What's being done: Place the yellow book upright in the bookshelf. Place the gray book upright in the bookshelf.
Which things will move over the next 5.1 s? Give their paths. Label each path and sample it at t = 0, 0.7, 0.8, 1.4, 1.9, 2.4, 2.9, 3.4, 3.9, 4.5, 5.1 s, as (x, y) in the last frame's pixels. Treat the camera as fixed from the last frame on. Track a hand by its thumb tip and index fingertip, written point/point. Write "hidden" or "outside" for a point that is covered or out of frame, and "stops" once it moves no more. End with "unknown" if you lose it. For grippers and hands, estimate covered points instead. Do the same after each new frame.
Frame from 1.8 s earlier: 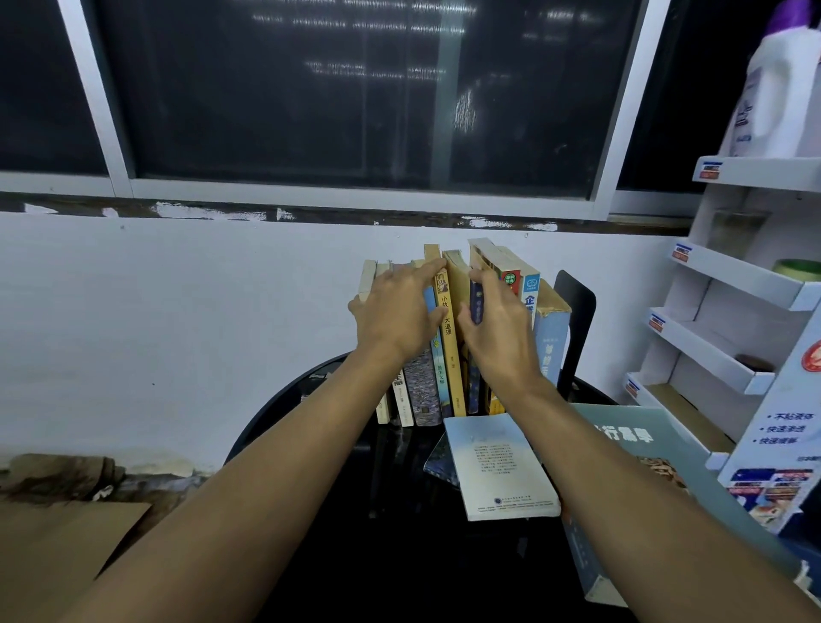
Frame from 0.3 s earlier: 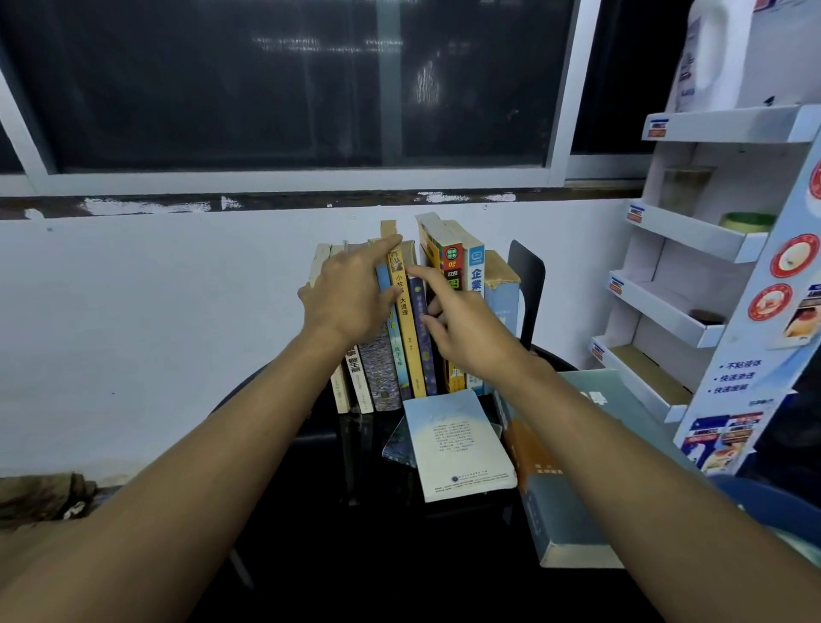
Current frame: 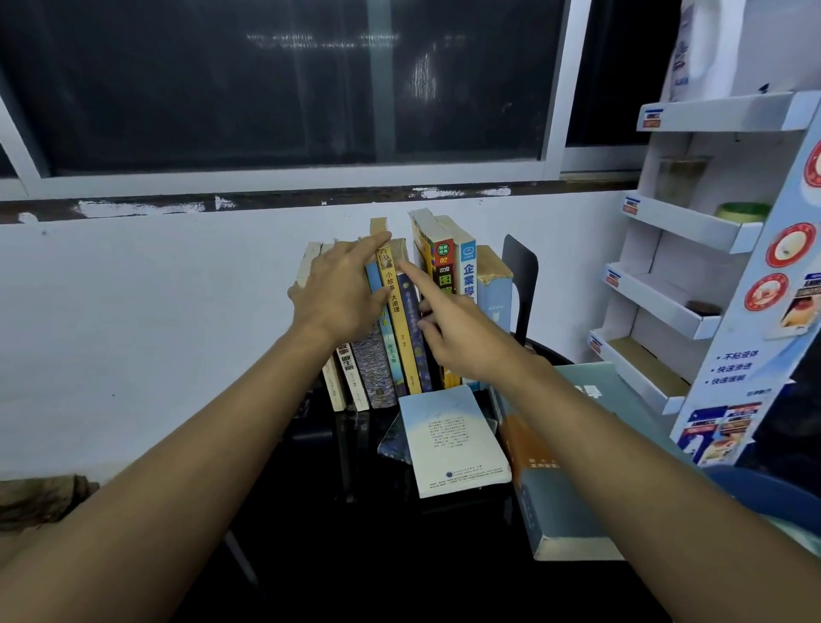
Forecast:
thick gray book with orange band: (567, 457) (567, 457) (567, 457) (594, 458) (590, 462) (603, 450) (597, 385) (614, 399) (655, 416) (690, 411) (732, 384)
yellowish book with dark blue spine: (413, 326) (397, 313) stops
left hand: (388, 286)/(383, 228) (414, 295)/(411, 243) (441, 312)/(443, 270) (534, 415)/(505, 385) (550, 413)/(523, 402) (543, 407)/(515, 352) (532, 364)/(508, 291) (593, 410)/(573, 351) (670, 447)/(605, 347) (757, 473)/(658, 359) (501, 297)/(510, 255)
right hand: (418, 322)/(401, 257) (561, 355)/(555, 324) (584, 366)/(580, 336) (605, 400)/(606, 383) (601, 411)/(599, 381) (611, 408)/(616, 364) (613, 345)/(647, 267) (631, 368)/(663, 260) (686, 388)/(690, 287) (690, 361)/(743, 294) (738, 309)/(792, 251)

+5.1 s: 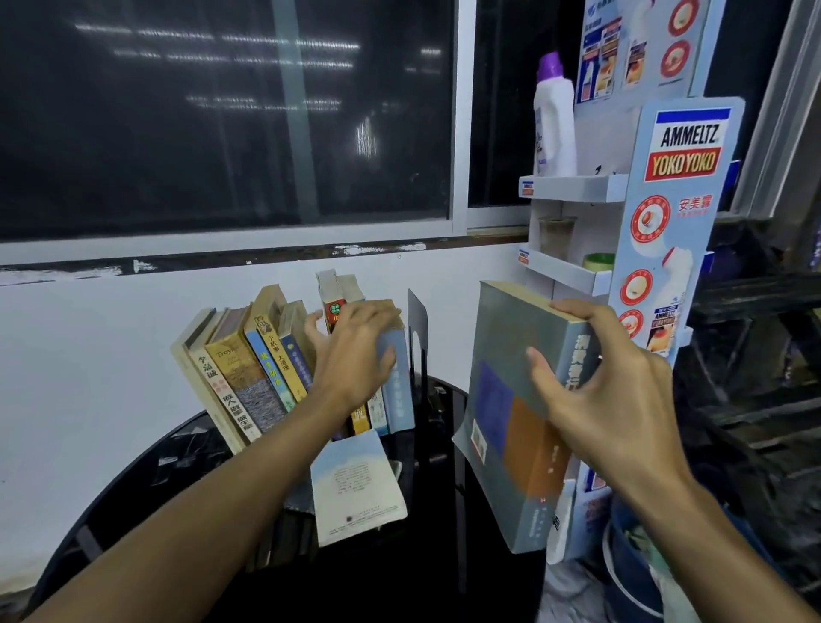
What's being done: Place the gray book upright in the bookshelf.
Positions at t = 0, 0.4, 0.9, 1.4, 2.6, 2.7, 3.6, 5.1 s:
thick gray book with orange band: (529, 411) (503, 352) (454, 240) (402, 219) (402, 241) (405, 241) (411, 258) (395, 323)
left hand: (391, 347)/(397, 311) (392, 346)/(391, 322) (387, 344)/(384, 323) (381, 352)/(378, 326) stops
right hand: (529, 352)/(555, 308) (509, 289)/(536, 247) (456, 158)/(494, 116) (402, 147)/(432, 117) (405, 177)/(433, 152) (410, 178)/(437, 152) (422, 202)/(450, 181) (391, 289)/(410, 258)

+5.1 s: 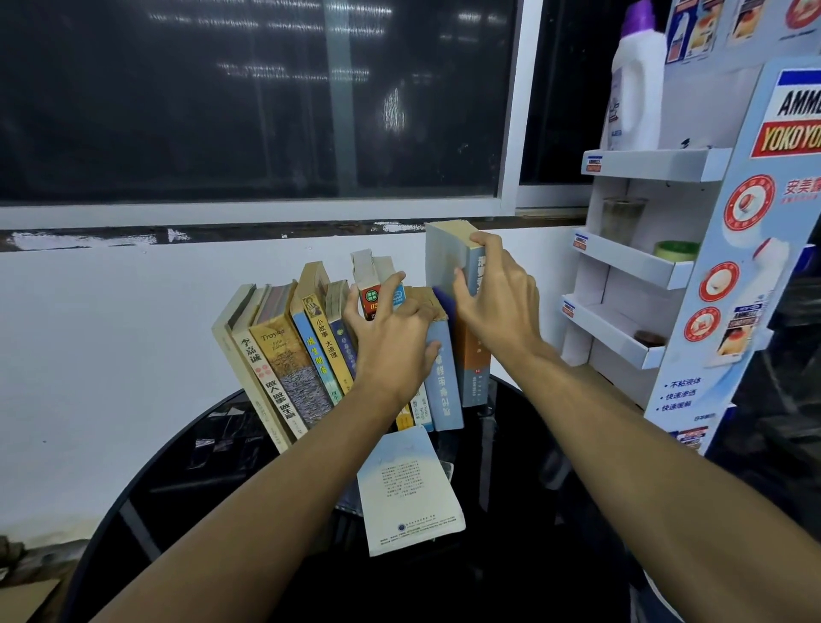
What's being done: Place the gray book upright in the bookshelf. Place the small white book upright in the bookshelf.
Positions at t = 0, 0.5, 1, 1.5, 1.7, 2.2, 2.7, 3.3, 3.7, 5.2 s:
thick gray book with orange band: (459, 312) (465, 321) (466, 322) (467, 331) (468, 332) (465, 338) (467, 335) (479, 338) stops
small white and pale blue book: (407, 489) (407, 489) (407, 489) (407, 489) (407, 489) (407, 489) (407, 489) (407, 489) (405, 491) (521, 516)
left hand: (438, 337)/(433, 308) (438, 339)/(434, 308) (440, 338)/(439, 308) (443, 337)/(441, 312) (446, 336)/(444, 314) (444, 337)/(445, 312) (438, 335)/(447, 316) (399, 409)/(401, 381) (377, 469)/(370, 436) (500, 515)/(477, 440)
right hand: (453, 273)/(477, 238) (449, 290)/(479, 246) (468, 326)/(467, 246) (463, 339)/(463, 261) (466, 339)/(469, 261) (464, 344)/(463, 268) (472, 344)/(472, 267) (438, 404)/(444, 353) (409, 470)/(415, 429) (476, 452)/(466, 419)

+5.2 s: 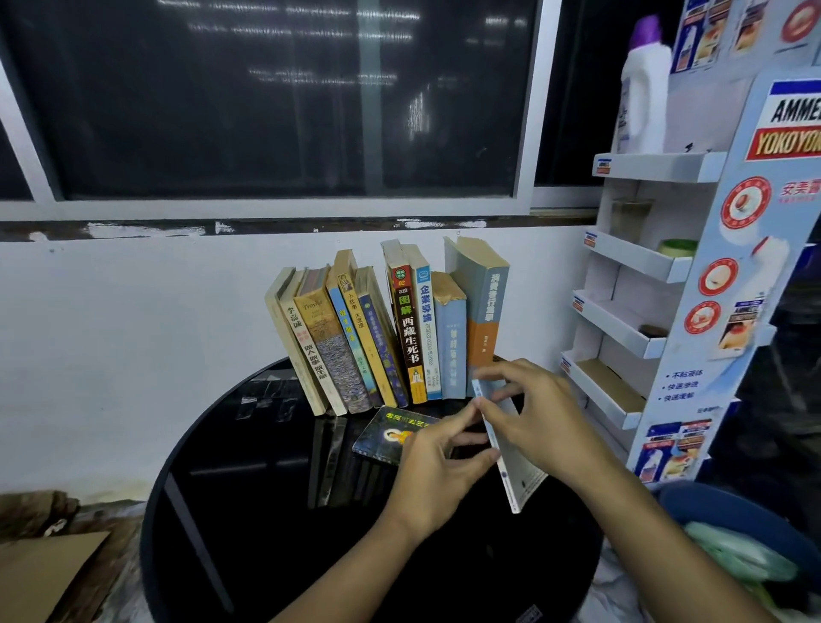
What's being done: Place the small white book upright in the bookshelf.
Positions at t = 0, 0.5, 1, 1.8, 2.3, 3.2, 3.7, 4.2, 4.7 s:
small white and pale blue book: (511, 450) (536, 448) (521, 421) (423, 323) (374, 271) (362, 308) (377, 341) (380, 348) (383, 351)
left hand: (495, 454)/(478, 394) (527, 447)/(519, 395) (526, 441)/(513, 386) (362, 316)/(364, 286) (358, 320)/(356, 290) (359, 321)/(357, 290) (361, 318)/(359, 289) (365, 316)/(364, 287) (373, 316)/(372, 285)
right hand: (477, 401)/(470, 375) (517, 396)/(508, 374) (537, 376)/(529, 354) (451, 275)/(445, 261) (396, 212)/(397, 203) (374, 281)/(371, 274) (382, 317)/(378, 305) (393, 340)/(377, 312) (396, 342)/(387, 315)

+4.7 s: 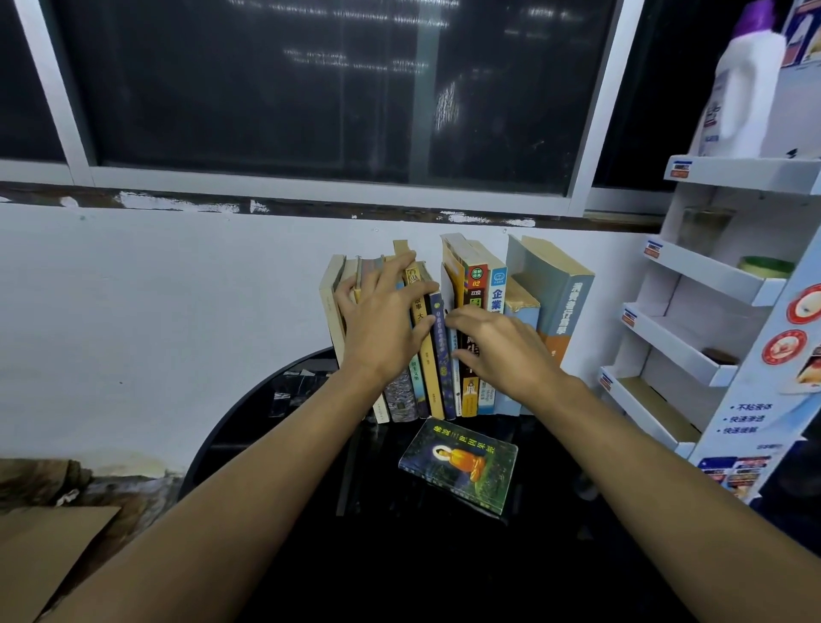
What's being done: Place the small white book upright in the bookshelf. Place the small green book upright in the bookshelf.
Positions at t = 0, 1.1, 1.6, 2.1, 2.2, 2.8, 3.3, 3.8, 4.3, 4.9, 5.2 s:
small white and pale blue book: (454, 364) (476, 387) stops
small green book with Buddha picture: (458, 464) (458, 464) (459, 463) (461, 462) (463, 462) (478, 447) (516, 433) (519, 429) (515, 336) (471, 282) (455, 278)
left hand: (432, 318)/(432, 283) (435, 344)/(449, 318) (430, 470)/(409, 421) (424, 472)/(419, 428) (421, 465)/(420, 422) (466, 441)/(459, 410) (507, 456)/(498, 404) (478, 428)/(476, 392) (435, 323)/(443, 287) (426, 322)/(426, 288) (421, 325)/(422, 289)
right hand: (454, 350)/(445, 318) (472, 401)/(461, 368) (471, 494)/(474, 441) (468, 499)/(472, 436) (470, 496)/(474, 433) (476, 499)/(473, 407) (510, 451)/(514, 375) (524, 416)/(536, 363) (528, 330)/(538, 265) (479, 265)/(486, 208) (460, 258)/(455, 219)

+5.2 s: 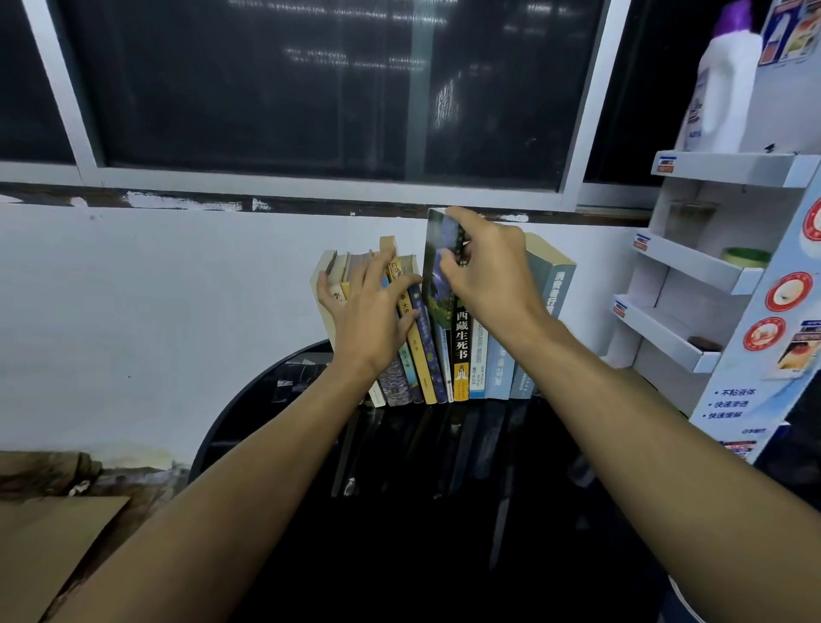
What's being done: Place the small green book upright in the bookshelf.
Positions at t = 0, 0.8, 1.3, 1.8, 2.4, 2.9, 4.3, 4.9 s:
small green book with Buddha picture: (443, 267) (432, 313) (436, 335) (442, 347) stops
left hand: (415, 313)/(415, 279) (414, 314)/(413, 278) (414, 313)/(416, 277) (420, 313)/(422, 276) (426, 308)/(431, 274) stops
right hand: (448, 249)/(443, 212) (428, 298)/(426, 261) (437, 327)/(422, 289) (444, 337)/(438, 299) (447, 342)/(441, 310) (450, 331)/(440, 315) (445, 337)/(440, 314) (445, 340)/(439, 308)

